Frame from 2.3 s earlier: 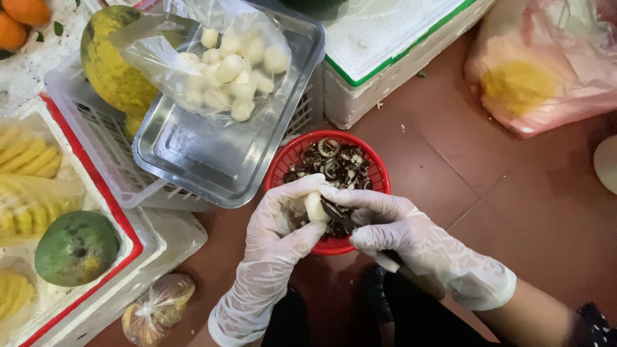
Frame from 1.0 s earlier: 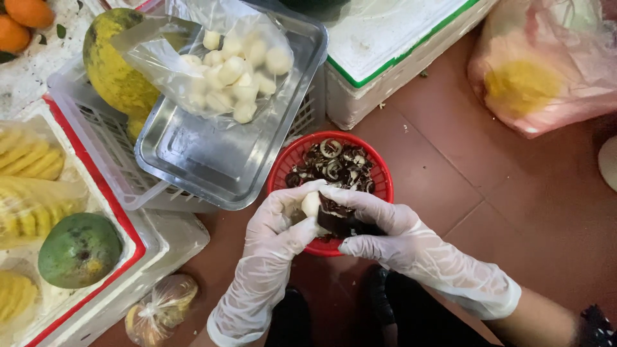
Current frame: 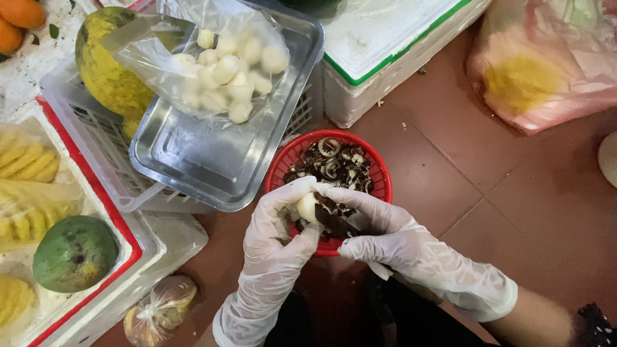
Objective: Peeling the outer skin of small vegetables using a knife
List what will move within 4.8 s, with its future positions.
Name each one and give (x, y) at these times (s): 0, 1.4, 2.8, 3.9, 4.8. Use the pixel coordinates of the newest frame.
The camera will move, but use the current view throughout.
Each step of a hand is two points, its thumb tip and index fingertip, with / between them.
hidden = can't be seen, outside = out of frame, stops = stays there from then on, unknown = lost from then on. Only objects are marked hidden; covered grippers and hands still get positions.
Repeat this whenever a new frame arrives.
left hand: (318, 222)/(304, 184) (320, 215)/(323, 185) (319, 217)/(319, 184) (320, 225)/(310, 183) (321, 219)/(308, 182)

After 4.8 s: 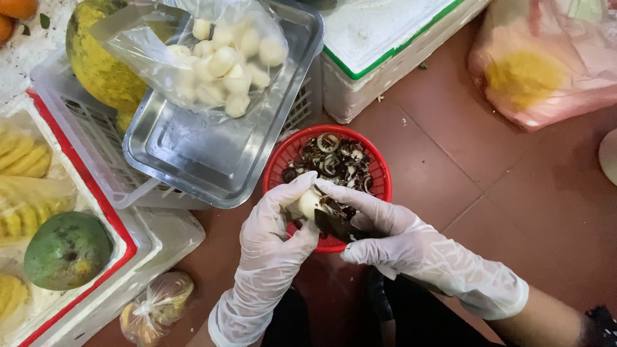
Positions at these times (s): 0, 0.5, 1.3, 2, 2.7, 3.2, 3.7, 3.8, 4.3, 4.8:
knife with wooden handle: (368, 244) (373, 242) (372, 242) (379, 245) (377, 253) (379, 255) (387, 250) (391, 246) (382, 251) (380, 249)
left hand: (320, 217)/(307, 179) (325, 217)/(311, 182) (319, 207)/(313, 175) (328, 222)/(309, 187) (317, 219)/(306, 182) (320, 223)/(301, 188) (321, 218)/(308, 184) (312, 221)/(308, 183) (307, 210)/(307, 169) (317, 210)/(309, 172)
right hand: (343, 254)/(316, 186) (346, 243)/(319, 188) (344, 253)/(323, 187) (364, 233)/(330, 198) (352, 250)/(326, 199) (348, 249)/(323, 202) (369, 229)/(341, 200) (374, 221)/(346, 195) (347, 244)/(326, 184) (350, 242)/(331, 196)

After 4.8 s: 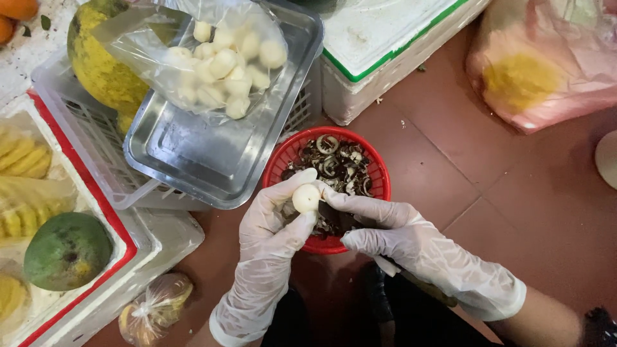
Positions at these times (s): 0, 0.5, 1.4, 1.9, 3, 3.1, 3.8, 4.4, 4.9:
knife with wooden handle: (376, 251) (393, 243) (397, 244) (367, 244) (385, 235) (385, 230) (383, 237) (390, 236) (401, 237)
water chestnut: (306, 199) (307, 194) (309, 198) (307, 200) (289, 201) (280, 199) (223, 148) (172, 102) (172, 102)
left hand: (314, 212)/(306, 174) (302, 210)/(307, 165) (302, 212)/(311, 169) (313, 213)/(311, 173) (267, 203)/(294, 172) (251, 204)/(283, 167) (145, 42)/(162, 20) (258, 258)/(267, 246) (290, 196)/(299, 189)
right hand: (346, 243)/(328, 198) (359, 223)/(341, 166) (363, 226)/(339, 171) (341, 252)/(318, 195) (349, 212)/(341, 162) (352, 208)/(340, 167) (352, 217)/(338, 196) (354, 211)/(339, 177) (374, 213)/(362, 191)

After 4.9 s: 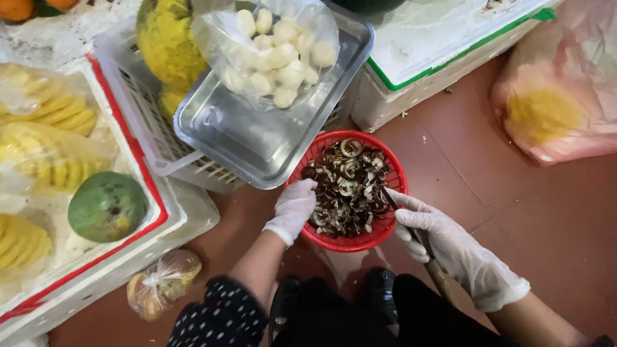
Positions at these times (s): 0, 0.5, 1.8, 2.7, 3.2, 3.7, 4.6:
knife with wooden handle: (420, 239) (417, 233) (504, 300) outside (406, 325) (396, 267) (406, 249)
water chestnut: hidden hidden (349, 229) (334, 285) (319, 284) (332, 249) (343, 246)
left hand: (310, 191)/(319, 186) (318, 192)/(320, 206) (336, 255)/(356, 180) (341, 344)/(334, 227) (329, 327)/(316, 229) (337, 283)/(328, 209) (340, 274)/(344, 209)
right hand: (398, 213)/(386, 193) (400, 213)/(386, 196) (458, 281)/(410, 163) outside/(347, 243) outside/(330, 241) (368, 297)/(345, 220) (377, 272)/(355, 217)

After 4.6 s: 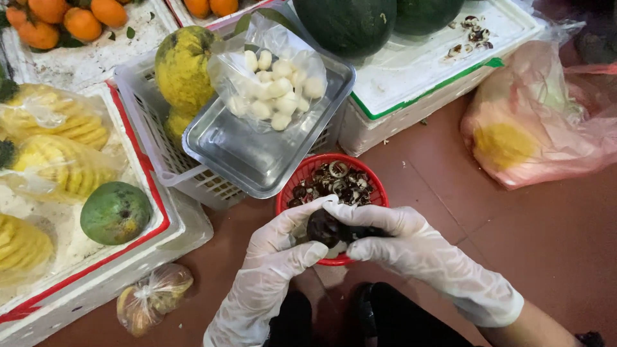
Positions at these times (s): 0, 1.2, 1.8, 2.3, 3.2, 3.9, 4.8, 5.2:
knife with wooden handle: (378, 236) (376, 251) (374, 240) (372, 239) (395, 242) (375, 238) (401, 238) (378, 241)
water chestnut: (325, 227) (319, 208) (322, 210) (323, 214) (319, 208) (327, 214) (316, 211) (324, 212)
left hand: (322, 247)/(326, 200) (325, 230)/(314, 185) (330, 233)/(313, 192) (329, 239)/(312, 196) (309, 220)/(317, 188) (318, 224)/(322, 197) (310, 218)/(313, 177) (322, 213)/(320, 180)
right hand: (354, 254)/(337, 212) (353, 270)/(334, 201) (352, 259)/(336, 203) (349, 256)/(333, 204) (367, 219)/(351, 177) (357, 255)/(336, 196) (379, 215)/(355, 175) (360, 259)/(344, 183)

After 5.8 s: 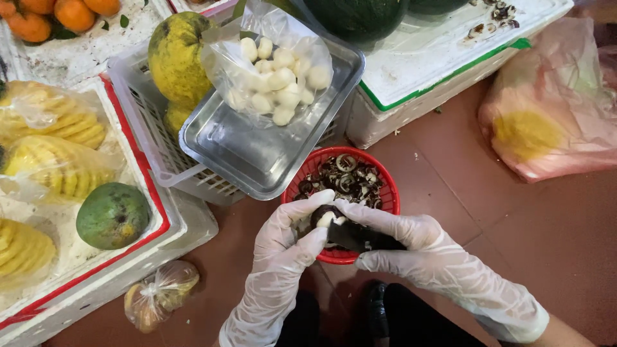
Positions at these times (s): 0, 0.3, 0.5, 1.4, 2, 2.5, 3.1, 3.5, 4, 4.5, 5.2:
knife with wooden handle: (384, 246) (387, 241) (395, 254) (389, 247) (383, 247) (384, 246) (404, 253) (392, 243) (390, 254) (389, 243) (397, 252)
water chestnut: (327, 221) (330, 224) (332, 224) (327, 210) (324, 212) (328, 214) (336, 216) (334, 212) (335, 225) (339, 217) (340, 229)
left hand: (328, 229)/(325, 197) (328, 232)/(324, 199) (329, 234)/(328, 199) (321, 220)/(319, 187) (314, 219)/(323, 195) (317, 219)/(328, 199) (325, 219)/(343, 191) (322, 214)/(342, 182) (322, 218)/(353, 189) (337, 224)/(343, 187) (335, 240)/(355, 196)
right hand: (362, 267)/(341, 207) (363, 261)/(346, 211) (370, 255)/(345, 210) (367, 264)/(348, 191) (361, 269)/(345, 203) (359, 268)/(341, 199) (393, 240)/(366, 211) (365, 256)/(352, 199) (373, 271)/(348, 203) (366, 258)/(349, 189) (375, 257)/(353, 211)

